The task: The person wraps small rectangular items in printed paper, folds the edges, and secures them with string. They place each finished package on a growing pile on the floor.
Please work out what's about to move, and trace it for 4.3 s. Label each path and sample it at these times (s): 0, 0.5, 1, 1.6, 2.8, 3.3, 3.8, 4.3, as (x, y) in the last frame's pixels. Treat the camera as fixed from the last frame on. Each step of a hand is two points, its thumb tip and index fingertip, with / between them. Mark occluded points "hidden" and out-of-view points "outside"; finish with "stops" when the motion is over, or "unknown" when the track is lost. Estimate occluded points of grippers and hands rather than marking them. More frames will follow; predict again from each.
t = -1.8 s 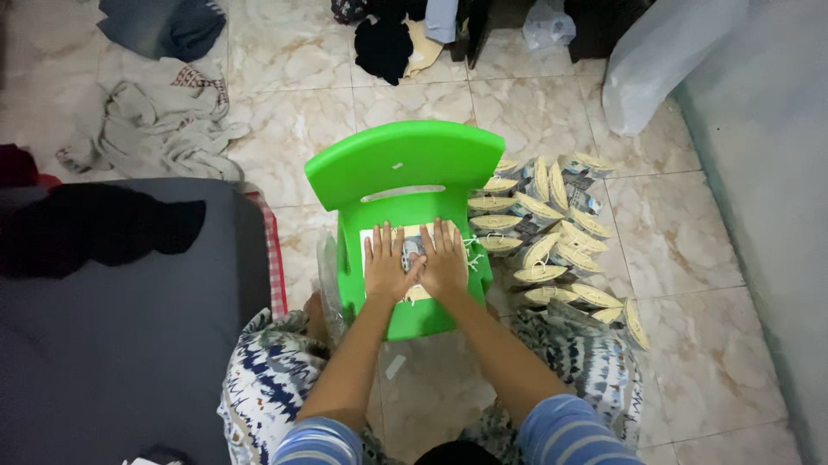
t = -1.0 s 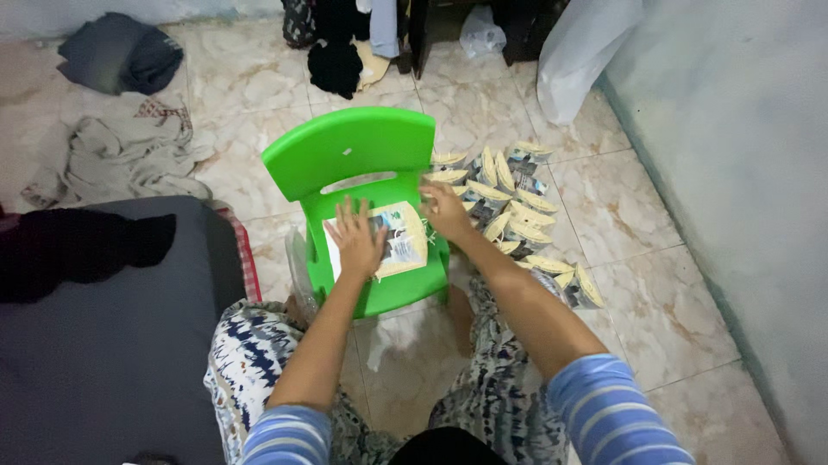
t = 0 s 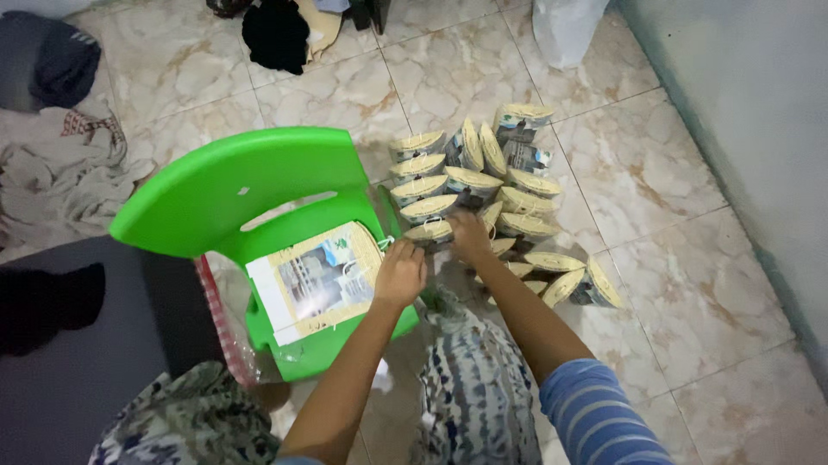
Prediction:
cream printed paper gift box: (431, 236) (433, 237) (431, 189) (251, 319) (230, 293) (244, 287) (247, 284) (232, 290)
left hand: (422, 262)/(418, 256) (424, 262)/(421, 253) (390, 262)/(375, 231) (305, 338)/(176, 304) (282, 296)/(224, 278) (281, 300)/(215, 268) (301, 305)/(199, 270) (193, 263)/(260, 251)
right hand: (452, 244)/(448, 216) (449, 245)/(447, 223) (465, 220)/(487, 184) (257, 359)/(267, 306) (275, 305)/(280, 279) (287, 306)/(297, 270) (285, 300)/(303, 259) (266, 365)/(267, 284)

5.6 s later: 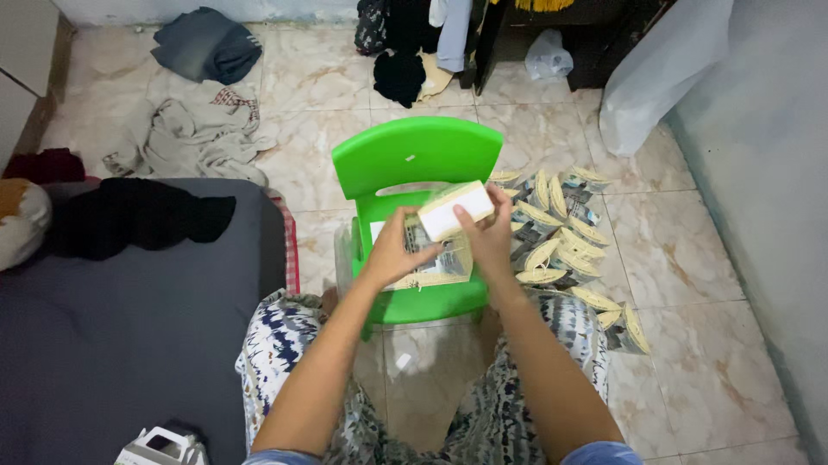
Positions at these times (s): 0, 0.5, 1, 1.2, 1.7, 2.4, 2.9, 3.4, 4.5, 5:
cream printed paper gift box: (446, 220) (430, 236) (429, 226) (428, 226) (428, 229) (421, 223) (422, 224) (409, 225) stops
left hand: (440, 252)/(415, 211) (450, 269)/(413, 198) (441, 261)/(426, 214) (441, 260)/(426, 217) (433, 261)/(427, 227) (427, 256)/(418, 224) (430, 253)/(420, 223) (410, 254)/(419, 228) (432, 236)/(390, 194) (419, 232)/(394, 199)
right hand: (458, 211)/(487, 187) (433, 226)/(439, 198) (436, 220)/(434, 209) (437, 218)/(435, 205) (436, 221)/(440, 204) (428, 228)/(445, 201) (431, 229)/(442, 213) (436, 229)/(452, 201) (427, 230)/(439, 220) (414, 246)/(434, 210)

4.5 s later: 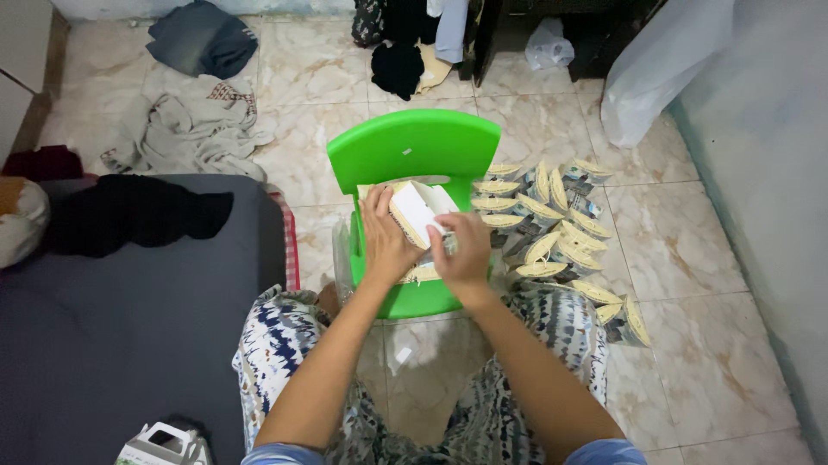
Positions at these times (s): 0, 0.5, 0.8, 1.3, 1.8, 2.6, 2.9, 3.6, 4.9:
cream printed paper gift box: (411, 216) (408, 216) (410, 218) (427, 223) (424, 222) (416, 219) (428, 221) (436, 220) (430, 226)
left hand: (432, 232)/(389, 190) (419, 227)/(393, 195) (426, 230)/(386, 195) (425, 245)/(399, 182) (422, 239)/(405, 196) (419, 243)/(418, 208) (409, 241)/(403, 200) (416, 244)/(407, 196) (424, 243)/(422, 211)
right hand: (427, 226)/(439, 216) (413, 242)/(433, 205) (414, 241)/(432, 223) (445, 237)/(452, 222) (445, 239)/(441, 226) (439, 227)/(477, 191) (471, 211)/(469, 209) (474, 211)/(473, 207) (425, 236)/(441, 227)

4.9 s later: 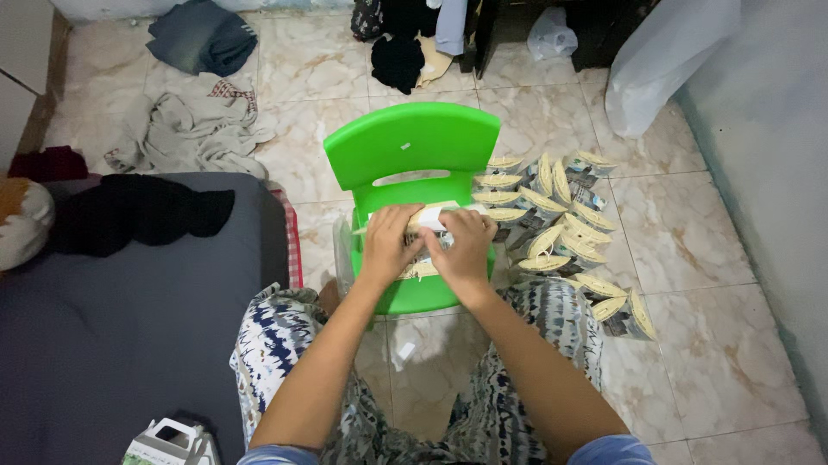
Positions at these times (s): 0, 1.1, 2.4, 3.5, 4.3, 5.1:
cream printed paper gift box: (428, 222) (432, 233) (419, 202) (425, 205) (405, 201) (420, 229)
left hand: (422, 239)/(419, 206) (396, 203)/(404, 205) (400, 205)/(397, 203) (371, 210)/(384, 207) (370, 194)/(374, 213) (381, 196)/(382, 226)
right hand: (423, 232)/(439, 223) (463, 198)/(462, 204) (456, 203)/(458, 220) (478, 205)/(497, 170) (451, 213)/(450, 222) (461, 203)/(470, 229)

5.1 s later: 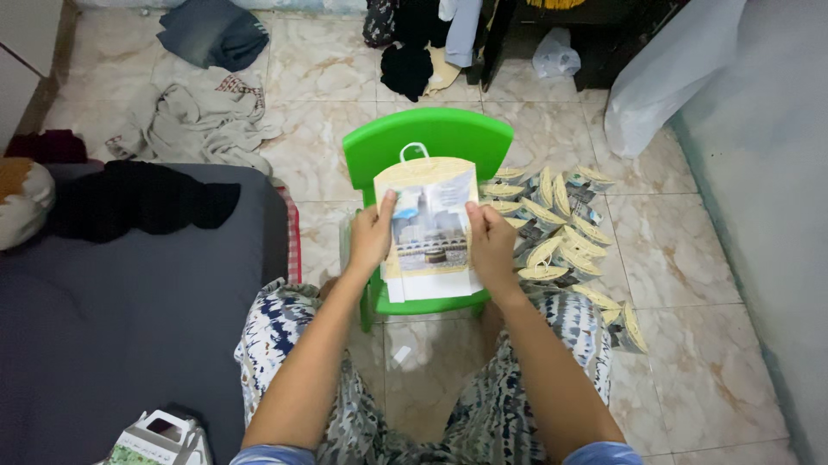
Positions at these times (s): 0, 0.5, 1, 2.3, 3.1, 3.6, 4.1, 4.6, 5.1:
cream printed paper gift box: (428, 230) (430, 246) (431, 256) (432, 208) (426, 235) stops
left hand: (392, 196)/(389, 225) (407, 202)/(399, 223) (394, 199)/(399, 214) (399, 226)/(391, 220) (402, 253)/(376, 240) (405, 263)/(380, 223) (435, 269)/(430, 239) (423, 247)/(419, 226) (420, 239)/(416, 217)
right hand: (471, 207)/(478, 233) (481, 205)/(475, 229) (477, 206)/(482, 233) (473, 222)/(489, 202) (462, 248)/(478, 236) (458, 253)/(475, 237) (462, 246)/(485, 223) (429, 245)/(432, 213) (423, 241)/(430, 214)

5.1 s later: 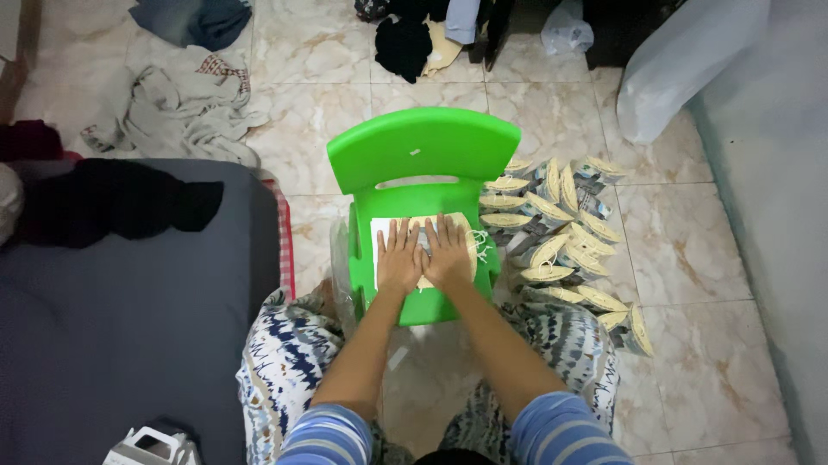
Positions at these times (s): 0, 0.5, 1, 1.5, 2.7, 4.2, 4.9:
cream printed paper gift box: (506, 223) (506, 223) (506, 223) (506, 223) (496, 239) (443, 218) (422, 218)
left hand: (419, 248)/(415, 224) (420, 251)/(410, 221) (425, 241)/(407, 214) (478, 266)/(481, 248) (514, 257)/(511, 249) (465, 245)/(436, 184) (452, 254)/(431, 183)
right hand: (422, 250)/(429, 221) (422, 252)/(430, 223) (421, 251)/(433, 210) (537, 223)/(536, 208) (516, 241)/(514, 227) (451, 238)/(466, 213) (486, 208)/(495, 195)

